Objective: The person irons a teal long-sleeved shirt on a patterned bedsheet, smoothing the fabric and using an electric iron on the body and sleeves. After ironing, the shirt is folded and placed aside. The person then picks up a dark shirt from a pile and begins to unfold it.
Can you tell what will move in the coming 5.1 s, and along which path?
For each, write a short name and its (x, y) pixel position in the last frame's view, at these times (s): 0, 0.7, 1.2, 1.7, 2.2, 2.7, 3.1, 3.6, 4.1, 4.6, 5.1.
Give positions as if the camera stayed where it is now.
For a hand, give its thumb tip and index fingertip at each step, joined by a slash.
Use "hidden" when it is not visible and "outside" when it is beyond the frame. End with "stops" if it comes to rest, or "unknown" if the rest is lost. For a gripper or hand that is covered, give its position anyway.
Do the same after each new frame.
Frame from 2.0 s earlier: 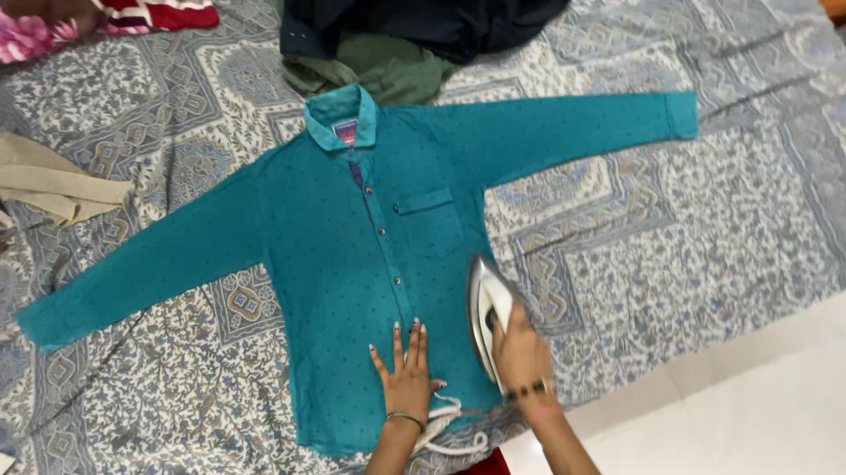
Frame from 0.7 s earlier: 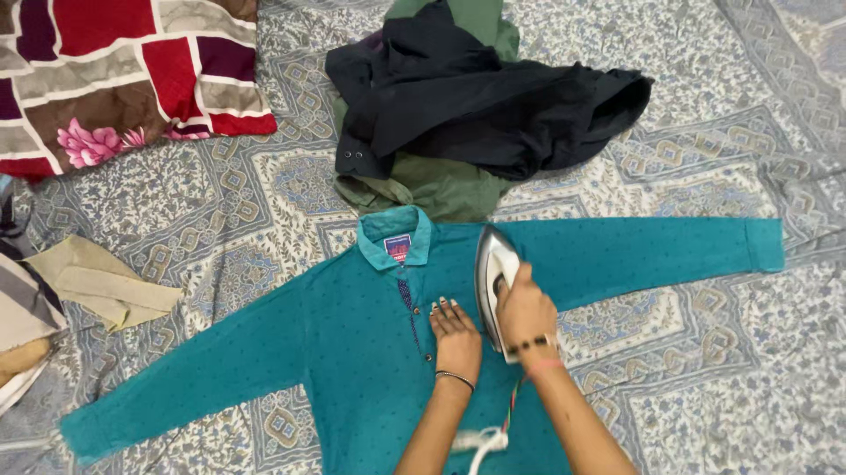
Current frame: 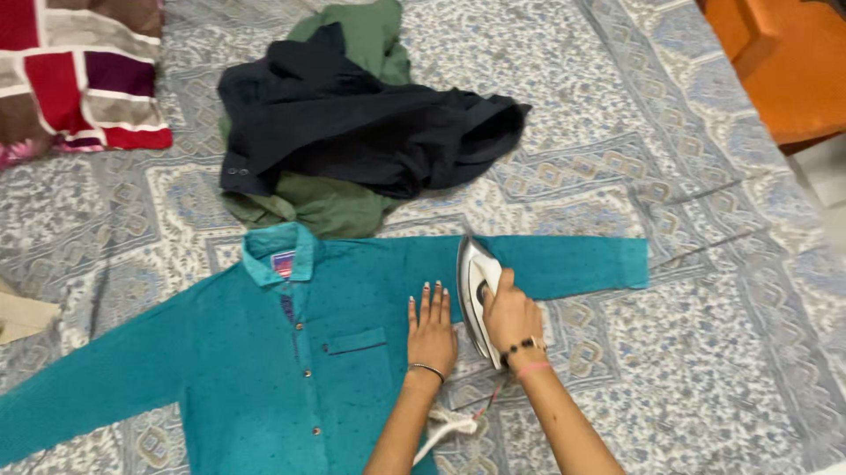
white electric iron: (484, 298) (605, 275) (646, 284) (655, 261) (721, 323) (730, 327) stops
teal long-sleeved shirt: (301, 389) (301, 389) (301, 389) (301, 389) (301, 389) (301, 389) (386, 309) (335, 379) (328, 412) (363, 393) (330, 401)
left hand: (455, 330)/(444, 291) (575, 329)/(566, 290) (617, 337)/(612, 284) (632, 307)/(640, 273) (714, 364)/(744, 343) (679, 322)/(692, 284) (584, 295)/(572, 273) (457, 289)/(459, 284) (298, 469)/(297, 452) outside (366, 431)/(351, 396)
right hand: (486, 291)/(508, 283) (615, 265)/(639, 264) (632, 284)/(652, 280) (659, 262)/(678, 267) (751, 335)/(723, 347) (776, 304)/(769, 303) (638, 270)/(662, 258) (494, 332)/(482, 329) (417, 368)/(412, 360) (405, 392)/(414, 395) (361, 363)/(370, 327)

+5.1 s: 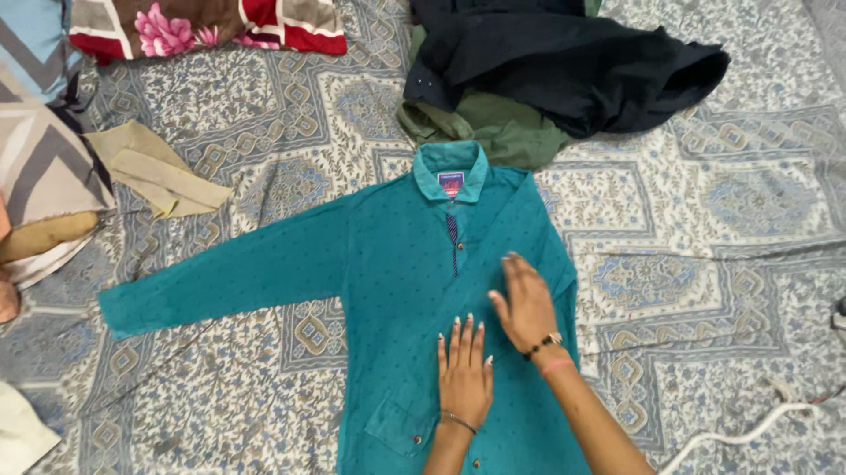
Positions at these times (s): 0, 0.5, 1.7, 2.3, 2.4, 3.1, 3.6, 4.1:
white electric iron: (839, 319) (839, 319) (839, 319) (839, 319) (839, 319) (845, 315) outside (582, 313)
left hand: (489, 359)/(478, 324) (484, 343)/(464, 310) outside/(522, 439) (780, 453)/(817, 423) (828, 437)/outside outside outside (498, 321)/(496, 288)
right hand: (493, 293)/(509, 260) (516, 227)/(529, 194) outside/(583, 465) (770, 454)/(809, 432) (823, 439)/outside outside outside (598, 335)/(605, 309)

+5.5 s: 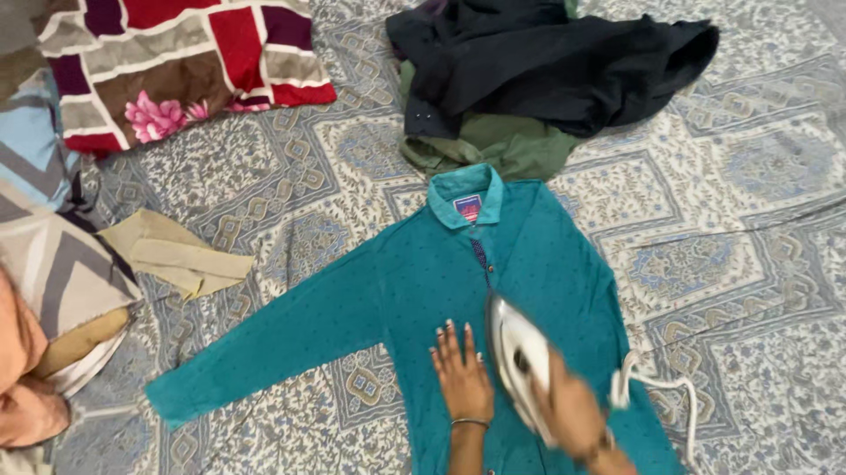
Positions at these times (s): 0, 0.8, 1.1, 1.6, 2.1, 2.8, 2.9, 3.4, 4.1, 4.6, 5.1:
white electric iron: (520, 363) (452, 391) (465, 441) outside (663, 472) (589, 450) (594, 422) outside outside outside (774, 355)
left hand: (478, 357)/(464, 325) (438, 416)/(416, 386) (432, 426)/(416, 395) (422, 455)/(427, 422) (544, 465)/(550, 428) outside/(549, 452) outside/(549, 452) outside outside outside outside/(815, 450)
right hand: (534, 378)/(549, 351) (462, 398)/(476, 369) (476, 450)/(495, 423) outside/(539, 455) outside/(695, 473) (601, 463)/(620, 441) (596, 426)/(615, 407) outside outside outside (823, 373)/(812, 365)

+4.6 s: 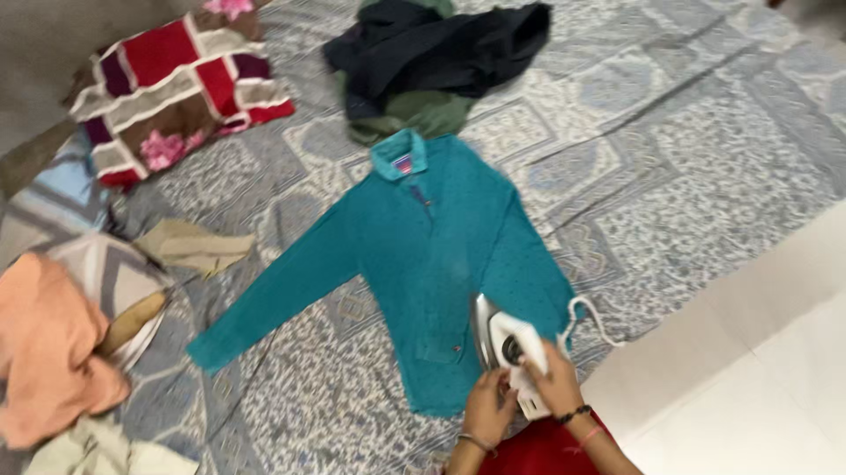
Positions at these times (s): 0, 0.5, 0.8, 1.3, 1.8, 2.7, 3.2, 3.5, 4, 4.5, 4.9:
white electric iron: (510, 351) (639, 224) (653, 188) (643, 194) (650, 193) stops
teal long-sleeved shirt: (449, 270) (449, 270) (449, 270) (449, 270) (449, 270) (449, 270) (406, 223) (432, 239) (450, 261) (438, 263) (439, 262)
left hand: (515, 390)/(506, 372) (647, 300)/(657, 268) (671, 251)/(680, 220) (667, 247)/(674, 222) (565, 242)/(556, 214) (283, 309)/(263, 316) (227, 299)/(234, 301) (343, 275)/(342, 274) (388, 280)/(389, 281) (395, 280)/(396, 283) (399, 280)/(401, 283)
right hand: (523, 360)/(530, 343) (668, 223)/(664, 222) (684, 182)/(672, 181) (680, 193)/(685, 191) (567, 239)/(566, 207) (327, 295)/(317, 274) (329, 300)/(326, 278) (345, 253)/(345, 258) (477, 262)/(472, 264) (472, 266)/(459, 236) (519, 273)/(511, 271)

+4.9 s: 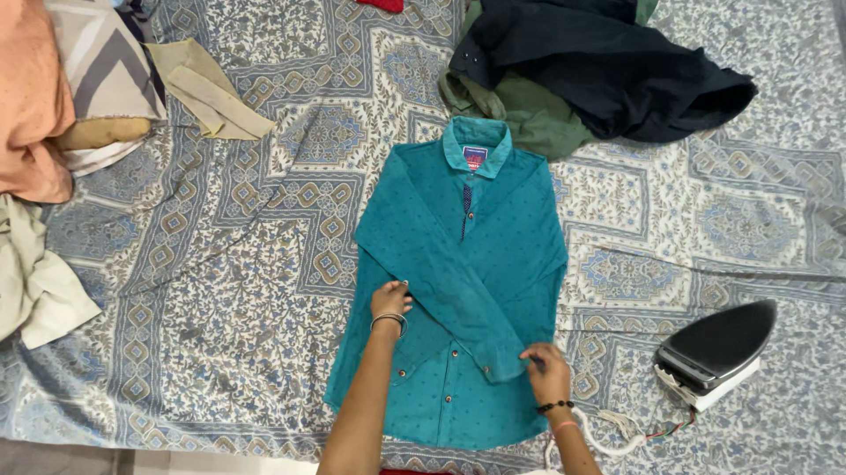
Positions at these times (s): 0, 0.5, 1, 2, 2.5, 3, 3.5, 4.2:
white electric iron: (715, 355) (715, 355) (715, 355) (715, 355) (715, 355) (701, 357) (705, 368) (536, 362)
teal long-sleeved shirt: (457, 290) (459, 291) (475, 297) stops
left hand: (407, 282)/(407, 284) (407, 282)/(390, 277) (455, 339)/(452, 304) outside/(567, 456) (709, 446)/(729, 430) (734, 417)/(753, 390) (740, 441)/(777, 420) (486, 341)/(492, 308)
right hand: (531, 360)/(524, 353) (526, 367)/(540, 356) (480, 342)/(487, 311) outside/(578, 459) (716, 450)/(731, 432) (725, 398)/(727, 390) (722, 394)/(726, 392) (528, 375)/(555, 375)

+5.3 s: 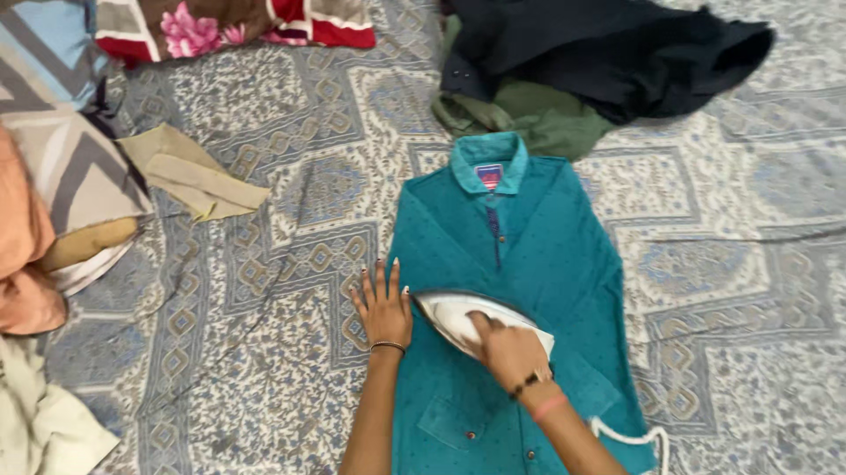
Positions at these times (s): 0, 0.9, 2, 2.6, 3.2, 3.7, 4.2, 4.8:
white electric iron: (482, 326) (436, 232) (579, 285) (617, 358) (543, 380) (499, 431) outside outside
left hand: (407, 290)/(395, 260) (390, 291)/(386, 258) (523, 242)/(519, 208) (545, 296)/(544, 263) (460, 392)/(433, 359) (430, 420)/(404, 391) (432, 439)/(427, 404) outside/(528, 425)
right hand: (466, 336)/(475, 312) (432, 229)/(458, 226) (575, 287)/(602, 286) (612, 371)/(638, 368) (545, 382)/(566, 366) (492, 438)/(501, 410) outside outside

